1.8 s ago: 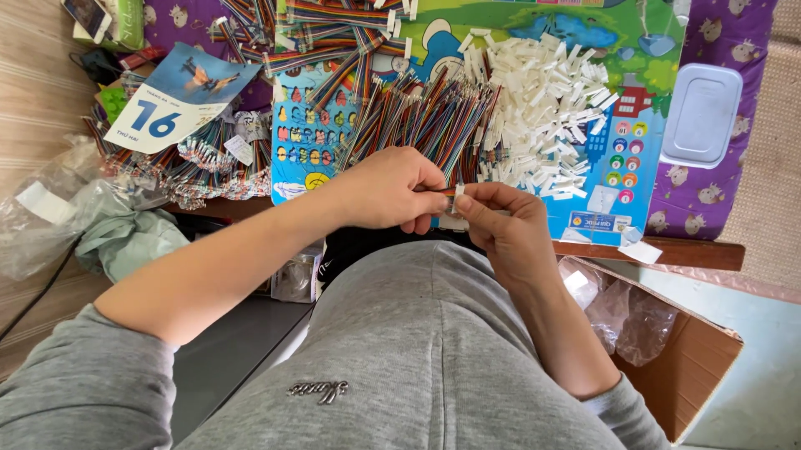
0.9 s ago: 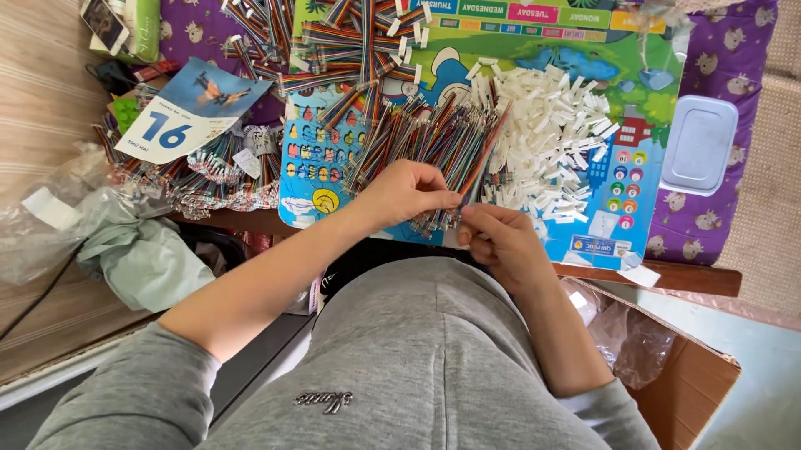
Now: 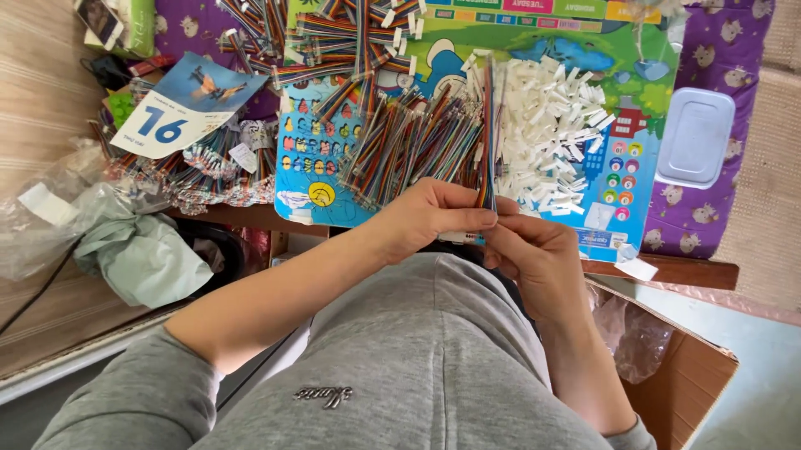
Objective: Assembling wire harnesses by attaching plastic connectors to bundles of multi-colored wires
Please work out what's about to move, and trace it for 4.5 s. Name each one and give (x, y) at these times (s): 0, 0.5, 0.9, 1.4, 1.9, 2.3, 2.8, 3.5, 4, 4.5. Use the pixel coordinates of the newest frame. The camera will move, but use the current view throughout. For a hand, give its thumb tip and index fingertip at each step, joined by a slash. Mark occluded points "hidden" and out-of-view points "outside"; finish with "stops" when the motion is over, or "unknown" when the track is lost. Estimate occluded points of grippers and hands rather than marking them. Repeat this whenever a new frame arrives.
rainbow ribbon cable: (488, 144) (481, 142) (470, 155) (452, 166) (443, 226) (439, 220) (433, 218) (425, 222) (414, 209) (404, 238)
white plastic connector: hidden hidden hidden hidden hidden hidden hidden hidden (507, 194) (470, 200)
left hand: (498, 224)/(510, 209) (499, 207)/(499, 205) (491, 165)/(495, 165) (456, 99)/(472, 101) (495, 201)/(489, 209) (490, 189)/(493, 192) (480, 192)/(482, 192) (481, 198)/(479, 198) (472, 177)/(472, 185) (461, 229)/(462, 232)
right hand: (485, 229)/(481, 228) (475, 220)/(473, 226) (469, 234)/(470, 240) (461, 242)/(462, 253) (502, 168)/(488, 169) (520, 160)/(496, 169) (499, 147)/(481, 182) (487, 158)/(474, 172) (523, 191)/(493, 149) (481, 203)/(477, 184)

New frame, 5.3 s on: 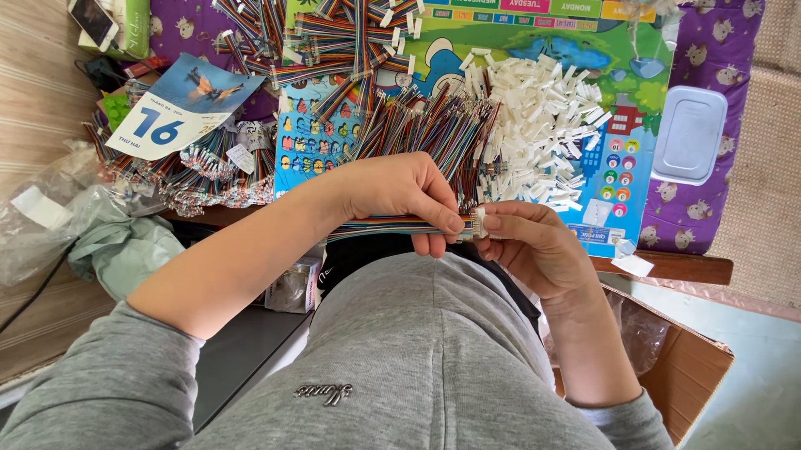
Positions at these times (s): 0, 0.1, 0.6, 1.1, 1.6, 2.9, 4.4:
rainbow ribbon cable: (398, 226) (397, 226) (394, 224) (392, 224) (399, 222) (435, 208) hidden
white plastic connector: (481, 222) (480, 223) (475, 223) (464, 219) (461, 219) (460, 207) hidden
left hand: (460, 232)/(458, 238) (459, 231)/(457, 238) (454, 230)/(455, 236) (450, 225)/(453, 232) (444, 221)/(443, 239) (447, 197)/(439, 212) (436, 159)/(442, 164)
right hand: (491, 223)/(477, 211) (490, 224)/(477, 211) (484, 225)/(474, 214) (465, 220)/(465, 213) (461, 221)/(463, 215) (461, 209)/(461, 206) (484, 208)/(489, 226)

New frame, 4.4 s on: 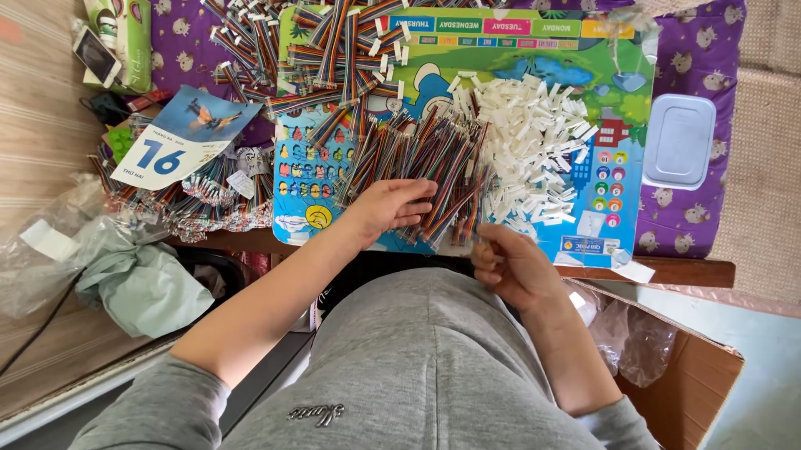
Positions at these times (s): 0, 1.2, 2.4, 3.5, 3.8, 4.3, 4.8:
rainbow ribbon cable: (477, 206) (429, 245) (427, 241) (410, 237) (413, 231) (395, 250) (395, 269)
white plastic connector: hidden hidden hidden hidden hidden (454, 214) (447, 234)
left hand: (428, 181)/(436, 184) (472, 224)/(472, 225) (470, 221)/(472, 223) (463, 217)/(467, 218) (472, 203)/(473, 211) (454, 239)/(453, 241) (451, 270)/(451, 272)
right hand: (477, 226)/(482, 244) (493, 182)/(480, 221) (502, 164)/(472, 197) (490, 176)/(475, 203) (496, 166)/(476, 190) (462, 222)/(454, 198) (444, 234)/(438, 215)

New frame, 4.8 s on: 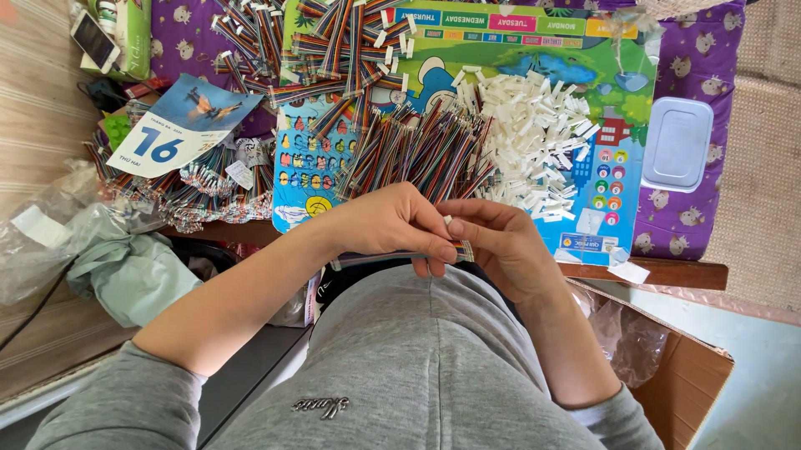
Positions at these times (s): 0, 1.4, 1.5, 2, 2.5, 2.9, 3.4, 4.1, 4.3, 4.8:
rainbow ribbon cable: (398, 256) (382, 237) (382, 238) (381, 244) (378, 249) (379, 247) (386, 244) (392, 237) (392, 240) (397, 241)
white plastic connector: (449, 224) (462, 235) (462, 235) (460, 243) (459, 239) (454, 236) (463, 224) (469, 234) (470, 234) (467, 228)
left hand: (454, 257)/(454, 259) (445, 243)/(448, 246) (445, 245)/(449, 250) (443, 253)/(450, 255) (442, 249)/(448, 250) (440, 240)/(446, 247) (453, 229)/(455, 248) (447, 223)/(452, 244) (445, 222)/(452, 244) (453, 225)/(454, 247)
right hand: (447, 223)/(440, 205) (471, 239)/(463, 225) (470, 242)/(462, 227) (464, 247)/(458, 233) (457, 243)/(458, 229) (452, 241)/(455, 231) (460, 229)/(461, 221) (465, 238)/(464, 228) (466, 240)/(465, 230) (465, 232)/(466, 224)

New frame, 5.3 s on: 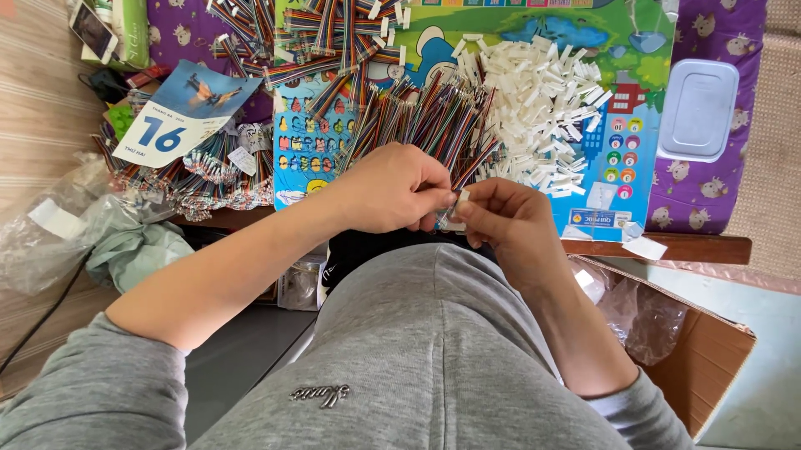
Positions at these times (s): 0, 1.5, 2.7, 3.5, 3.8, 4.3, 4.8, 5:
rainbow ribbon cable: (441, 215) (418, 194) hidden hidden hidden hidden hidden hidden
rainbow ribbon cable: hidden hidden hidden (459, 84) (468, 72) (447, 124) (434, 141) (422, 150)
handful of white plastic connectors: hidden hidden (541, 165) (551, 152) (519, 163) (489, 205) (485, 214) (483, 223)
left hand: (452, 198)/(446, 220) (413, 195)/(407, 207) (430, 219)/(447, 201) (410, 109)/(426, 108) (444, 162)/(447, 144) (463, 173)/(468, 169) (460, 156)/(461, 158) (420, 80)/(435, 82)
right hand: (454, 207)/(457, 202) (471, 198)/(474, 193) (535, 155)/(542, 146) (556, 123)/(548, 116) (512, 129)/(496, 125) (446, 185)/(445, 185) (444, 204)/(445, 205) (441, 219)/(437, 222)

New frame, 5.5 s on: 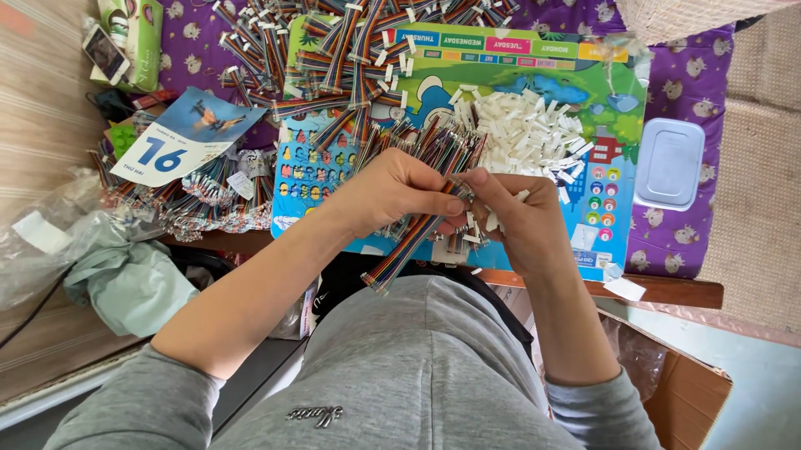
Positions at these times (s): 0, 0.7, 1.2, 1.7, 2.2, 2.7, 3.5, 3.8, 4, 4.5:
rainbow ribbon cable: (417, 234) (388, 237) (388, 231) (394, 240) (392, 237) (380, 240) (374, 232) stops
white plastic connector: hidden hidden hidden (466, 241) (453, 231) (459, 224) (455, 233) (449, 232) (449, 235) (443, 234)
handful of white plastic connectors: (498, 215) (494, 227) (483, 226) (482, 228) (486, 229) (500, 233) (503, 234) (500, 228) (497, 229) (490, 231)
left hand: (459, 209)/(462, 205) (457, 212)/(452, 213) (444, 207)/(445, 211) (449, 221)/(451, 224) (450, 225)/(452, 225) (442, 243)/(440, 244) (437, 241)/(438, 244) (431, 240)/(431, 245) (429, 242)/(430, 246) (424, 242)/(427, 247)
right hand: (474, 169)/(458, 185) (466, 185)/(453, 191) (478, 188)/(447, 182) (455, 209)/(449, 207) (454, 224)/(447, 217) (466, 231)/(458, 219) (463, 240)/(457, 222) (456, 241)/(452, 224) (456, 240)/(449, 226) (444, 238)/(445, 227)

